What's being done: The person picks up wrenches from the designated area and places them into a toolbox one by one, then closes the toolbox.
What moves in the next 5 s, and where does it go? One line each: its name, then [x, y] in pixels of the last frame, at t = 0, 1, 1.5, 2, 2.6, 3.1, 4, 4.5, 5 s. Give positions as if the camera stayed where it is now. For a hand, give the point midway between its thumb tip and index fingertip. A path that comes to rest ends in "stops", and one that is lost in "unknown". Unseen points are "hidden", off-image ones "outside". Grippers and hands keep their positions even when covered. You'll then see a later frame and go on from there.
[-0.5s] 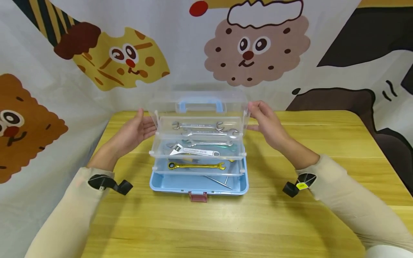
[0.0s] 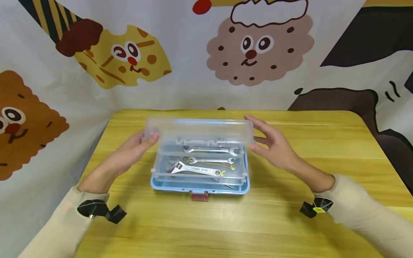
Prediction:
left hand: [157, 132] [164, 168] [162, 166] [171, 169] [172, 169] [172, 169] [172, 170] [175, 174] [174, 175]
right hand: [247, 131] [241, 183] [242, 196] [216, 217] [207, 213] [199, 206] [197, 200] [198, 205] [199, 205]

